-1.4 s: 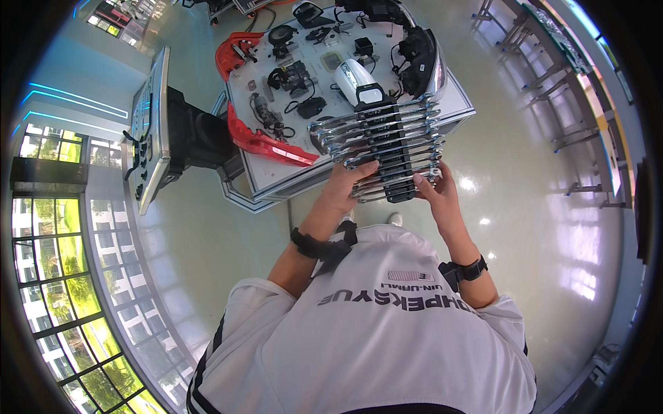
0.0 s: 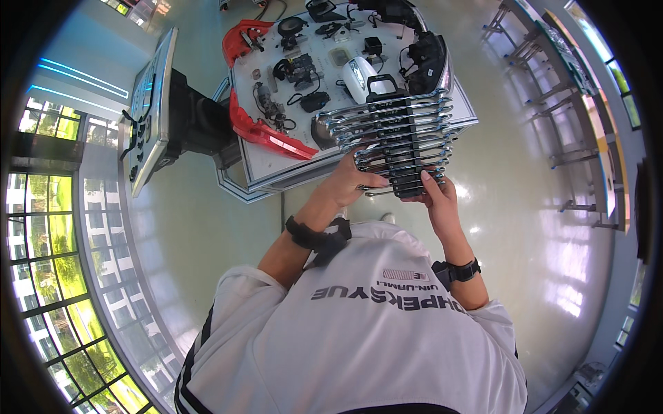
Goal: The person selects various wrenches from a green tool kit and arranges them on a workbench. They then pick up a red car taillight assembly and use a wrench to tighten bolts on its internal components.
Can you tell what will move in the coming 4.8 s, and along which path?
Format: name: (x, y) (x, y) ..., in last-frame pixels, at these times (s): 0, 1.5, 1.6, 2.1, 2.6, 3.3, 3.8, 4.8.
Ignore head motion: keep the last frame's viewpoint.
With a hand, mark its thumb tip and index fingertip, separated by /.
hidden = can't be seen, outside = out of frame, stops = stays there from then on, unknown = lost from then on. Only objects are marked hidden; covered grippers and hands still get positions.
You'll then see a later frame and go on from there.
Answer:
small chrome combination wrench: hidden hidden hidden hidden (421, 179) (423, 176) (444, 174) (426, 180)
left hand: (384, 184)/(384, 143) (395, 179)/(396, 142) (396, 179)/(396, 142) (402, 178)/(400, 146) (398, 174)/(397, 144) (393, 179)/(393, 147) stops
right hand: (424, 172)/(416, 174) (430, 166)/(435, 172) (432, 165)/(437, 171) (433, 167)/(439, 173) (448, 165)/(446, 162) (460, 157)/(458, 154) (477, 161)/(473, 162) (450, 171)/(443, 172)

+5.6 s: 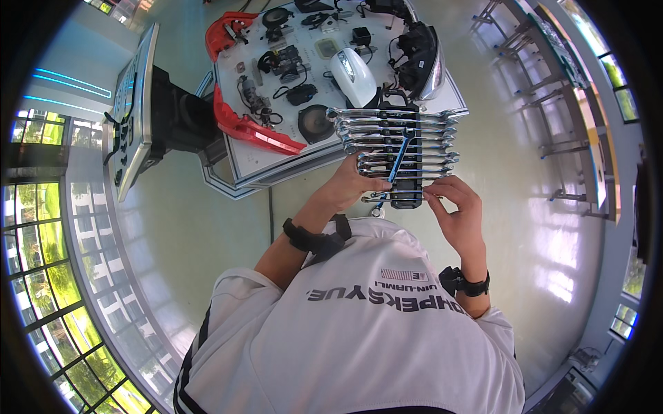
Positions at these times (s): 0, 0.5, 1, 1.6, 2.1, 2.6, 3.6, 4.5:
black rack of combination wrenches: (402, 152) (402, 157) (402, 159) (399, 158) (398, 158) (396, 151) (401, 143) (442, 131)
small chrome combination wrench: (395, 169) (397, 174) (396, 185) (400, 184) (399, 189) hidden hidden hidden
left hand: (388, 186)/(388, 152) (388, 192)/(389, 157) (391, 195)/(392, 159) (386, 189)/(383, 156) (385, 188)/(386, 158) (386, 190)/(386, 156) (395, 180)/(387, 147) (442, 177)/(432, 140)
right hand: (430, 196)/(431, 189) (418, 202)/(416, 193) (414, 178)/(415, 161) (436, 182)/(440, 173) (430, 194)/(432, 190) (431, 181)/(447, 164) (417, 177)/(412, 169) (452, 171)/(450, 152)

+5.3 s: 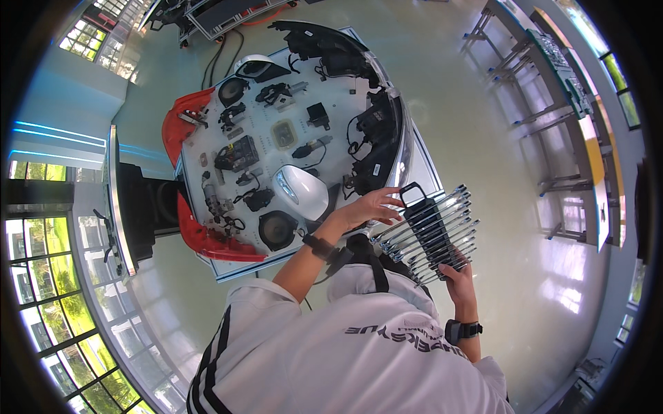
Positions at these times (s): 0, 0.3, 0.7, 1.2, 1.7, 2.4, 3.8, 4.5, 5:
black rack of combination wrenches: (430, 233) (444, 223) (478, 212) (499, 202) (539, 190) (532, 128) (445, 9) (476, 9) (513, 17)
left hand: (396, 214)/(401, 193) (421, 224)/(420, 195) (460, 209)/(450, 191) (492, 192)/(482, 179) (533, 181)/(523, 168) (522, 126)/(510, 114) (437, 5)/(438, 18) outside (506, 5)/(501, 4)
right hand: (440, 266)/(444, 245) (457, 252)/(457, 232) (493, 237)/(486, 213) (513, 228)/(506, 209) (549, 212)/(541, 194) (546, 149)/(542, 140) outside/(444, 5) (484, 11)/(486, 23) (523, 25)/(521, 30)

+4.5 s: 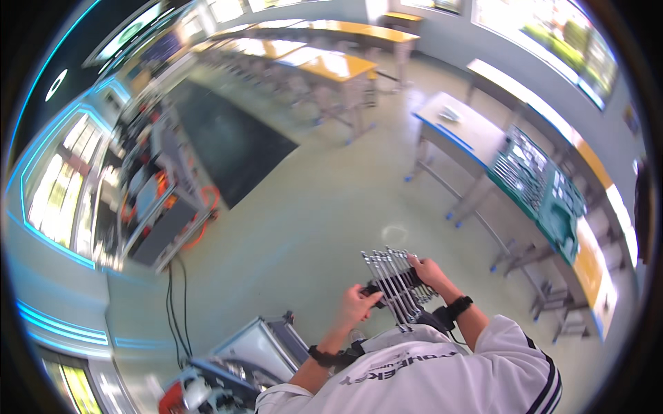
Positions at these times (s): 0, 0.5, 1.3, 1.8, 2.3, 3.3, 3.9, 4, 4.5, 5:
black rack of combination wrenches: (395, 285) (482, 200) (551, 206) (557, 210) (559, 218) hidden hidden hidden hidden hidden
left hand: (382, 292)/(372, 294) (454, 202)/(445, 195) (536, 200)/(534, 196) (538, 198)/(537, 192) (538, 218)/(547, 210) (539, 331)/(540, 328) outside outside outside outside
right hand: (413, 256)/(420, 270) (485, 212)/(481, 224) (546, 235)/(542, 240) (545, 227)/(545, 233) (526, 270)/(524, 271) (409, 381)/(409, 376) outside outside outside outside

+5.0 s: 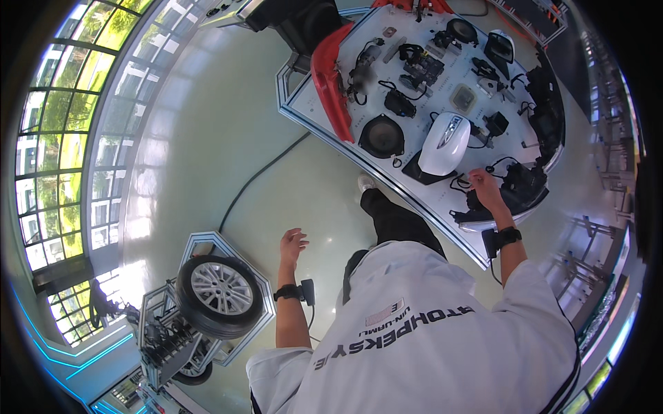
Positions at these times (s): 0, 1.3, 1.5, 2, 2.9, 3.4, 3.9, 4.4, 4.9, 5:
left hand: (299, 235)/(300, 230) (322, 71)/(313, 72) (323, 73)/(312, 70) (322, 72)/(313, 70) (313, 116)/(305, 111) (411, 229)/(402, 224) (514, 285)/(511, 281) (560, 295)/(557, 292) (587, 299)/(586, 296) (591, 302)/(591, 299)
right hand: (471, 179)/(470, 175) (410, 197)/(411, 200) (408, 177)/(410, 180) (400, 170)/(400, 173) (388, 272)/(386, 269) (459, 318)/(458, 312) (381, 359)/(378, 358) (515, 358)/(514, 356) (576, 338)/(575, 336) (575, 339)/(574, 337)

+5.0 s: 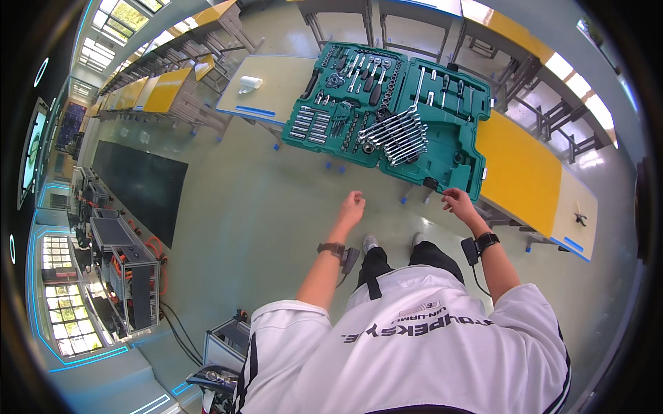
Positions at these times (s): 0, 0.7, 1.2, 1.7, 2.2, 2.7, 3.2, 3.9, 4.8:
hex key set in green holder: (339, 124) (339, 124) (345, 115) (337, 112) (372, 107) (353, 213) (371, 390) outside (235, 356)
left hand: (360, 201)/(356, 195) (340, 124)/(326, 117) (344, 123)/(338, 113) (340, 117)/(338, 107) (373, 113)/(361, 99) (367, 221)/(347, 210) (386, 400)/(369, 401) outside (236, 367)/(228, 361)
right hand: (444, 196)/(441, 193) (431, 165)/(428, 164) (438, 173)/(436, 172) (445, 174)/(442, 173) (410, 123)/(402, 124) (357, 205)/(340, 207) (375, 398)/(364, 390) outside (233, 364)/(233, 356)

